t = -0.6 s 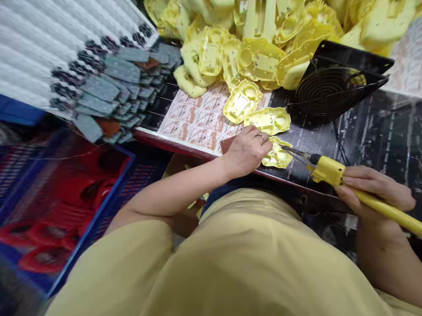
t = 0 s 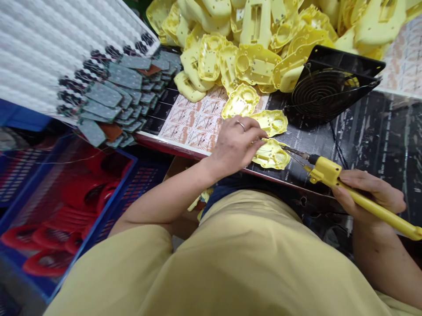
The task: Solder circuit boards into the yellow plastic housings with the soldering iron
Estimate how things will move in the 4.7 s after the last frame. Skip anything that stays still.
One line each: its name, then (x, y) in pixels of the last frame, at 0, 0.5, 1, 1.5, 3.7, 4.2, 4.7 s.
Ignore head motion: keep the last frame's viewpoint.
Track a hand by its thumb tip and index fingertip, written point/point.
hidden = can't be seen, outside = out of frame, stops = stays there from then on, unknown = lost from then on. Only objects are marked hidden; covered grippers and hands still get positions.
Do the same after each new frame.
yellow soldering iron: (342, 183) (346, 190) (325, 198) (351, 196) (298, 128) (295, 123) (295, 135)
brown and green circuit board: hidden hidden hidden (225, 147) (237, 155) stops
brown and green circuit board: (136, 62) (136, 62) (136, 62) (136, 62) (141, 61) outside (246, 143)
left hand: (264, 141)/(264, 136) (264, 150)/(265, 154) (261, 155)/(261, 158) (261, 155)/(260, 159) (151, 65)/(146, 51) outside (251, 117)/(263, 136)
right hand: (329, 184)/(340, 184) (332, 189)/(345, 179) (316, 197)/(320, 200) (326, 196)/(333, 198) (286, 144)/(277, 138) (281, 137)/(273, 132) (267, 146)/(268, 146)

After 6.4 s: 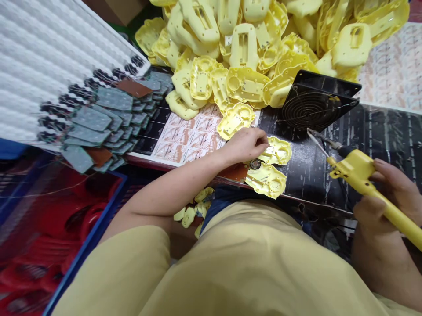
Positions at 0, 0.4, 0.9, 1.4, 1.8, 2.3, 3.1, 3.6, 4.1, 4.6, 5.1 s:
yellow soldering iron: (367, 184) (332, 176) (333, 172) (332, 171) (332, 170) (332, 173) (340, 172) (340, 171) (330, 172) (348, 173) (341, 184)
right hand: (360, 188)/(382, 161) (322, 177)/(327, 174) (323, 173)/(329, 169) (321, 175)/(327, 173) (319, 176)/(324, 174) (320, 177)/(323, 177) (328, 173)/(339, 161) (329, 171)/(340, 163) (317, 178)/(326, 176) (332, 177)/(354, 158) (326, 187)/(349, 170)

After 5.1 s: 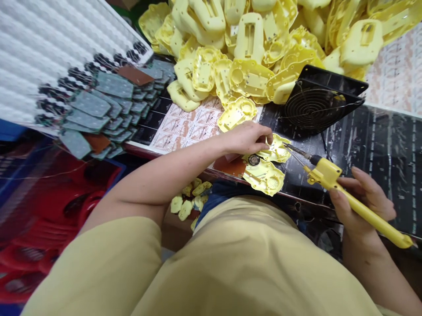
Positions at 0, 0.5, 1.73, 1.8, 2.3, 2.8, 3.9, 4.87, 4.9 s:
yellow soldering iron: (339, 185) (318, 192) (353, 191) (358, 192) (355, 201) (353, 184) (300, 167) stops
yellow plastic housing: (264, 176) (264, 176) (264, 176) (264, 176) (211, 203) hidden hidden hidden hidden
yellow plastic housing: (273, 147) (273, 147) (276, 149) (275, 150) (210, 174) hidden hidden hidden hidden
yellow plastic housing: (237, 114) (237, 114) (237, 114) (237, 114) (237, 114) (254, 134) (269, 174) stops
yellow plastic housing: (251, 78) (251, 78) (251, 78) (251, 78) (251, 78) (251, 78) (251, 78) (253, 143) (254, 143)
yellow plastic housing: (224, 81) (224, 81) (224, 81) (224, 81) (224, 81) (224, 81) (261, 127) (236, 116) (237, 116)
left hand: (263, 147)/(268, 147) (263, 146)/(265, 149) (266, 149)/(270, 145) (271, 158)/(279, 147) (213, 208)/(230, 188) (246, 156)/(253, 141) (238, 125)/(260, 118) (252, 152)/(257, 132) (253, 151)/(258, 131)
right hand: (323, 188)/(349, 171) (304, 191)/(313, 193) (335, 189)/(363, 182) (342, 190)/(373, 185) (343, 199)/(376, 196) (310, 185)/(312, 179) (273, 190)/(282, 178) (277, 188)/(282, 177) (277, 188)/(281, 178)

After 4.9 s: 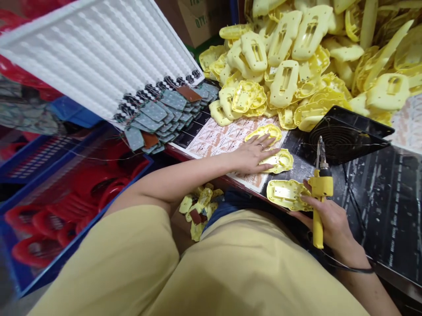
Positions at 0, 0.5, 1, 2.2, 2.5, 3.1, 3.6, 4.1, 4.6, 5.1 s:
yellow soldering iron: (319, 193) (331, 192) (339, 191) (335, 186) (326, 188) (313, 202) (312, 197) (381, 252) (343, 237) (347, 243)
brown and green circuit board: (189, 93) (189, 93) (186, 93) (282, 191) (276, 195) (263, 199) hidden hidden hidden hidden
left hand: (273, 169)/(280, 152) (245, 136)/(248, 137) (196, 82)/(192, 90) (270, 190)/(282, 185) (277, 183)/(279, 186) (273, 170)/(263, 167) (277, 182)/(280, 184) (278, 183)/(277, 184) stops
right hand: (294, 208)/(299, 199) (300, 200)/(308, 190) (311, 194)/(313, 184) (296, 196)/(304, 192) (289, 198)/(296, 196) (281, 210)/(288, 202) (289, 205)/(289, 198) (370, 256)/(385, 233) (329, 234)/(338, 238) unknown

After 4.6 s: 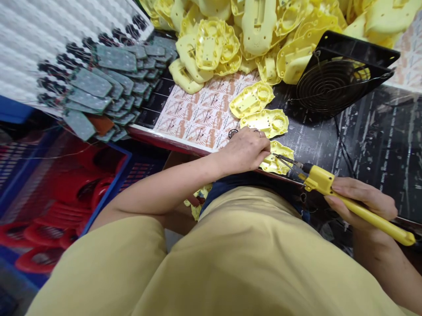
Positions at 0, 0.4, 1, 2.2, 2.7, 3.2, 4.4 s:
yellow soldering iron: (334, 191) (338, 196) (343, 203) hidden hidden (306, 122) (298, 113)
brown and green circuit board: (116, 58) (116, 58) (116, 58) (116, 58) (69, 4) outside (216, 136)
left hand: (264, 150)/(264, 154) (265, 150)/(264, 155) (265, 152)/(265, 152) (266, 156)/(268, 159) (140, 54)/(155, 53) outside (249, 116)/(253, 114)

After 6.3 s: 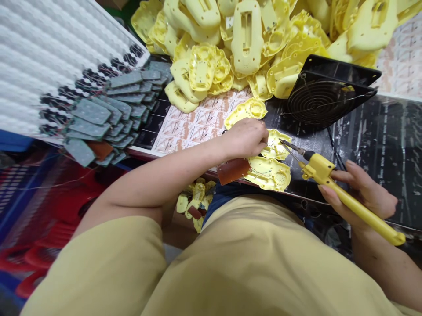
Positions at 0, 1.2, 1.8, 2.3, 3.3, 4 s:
yellow soldering iron: (332, 182) (339, 179) (329, 175) (349, 169) (362, 173) (340, 169)
yellow plastic housing: (246, 112) (246, 112) (246, 112) (246, 112) (246, 112) (256, 123)
brown and green circuit board: hidden hidden (236, 155) (236, 155) (233, 145) hidden
left hand: (259, 143)/(261, 147) (264, 137)/(267, 139) (261, 141)/(266, 143) (261, 141)/(265, 143) (271, 182)/(286, 162) (253, 149)/(257, 130)
right hand: (320, 181)/(334, 164) (324, 179)/(345, 162) (314, 176)/(323, 177) (330, 173)/(338, 170) (353, 176)/(375, 167) (307, 179)/(309, 164)

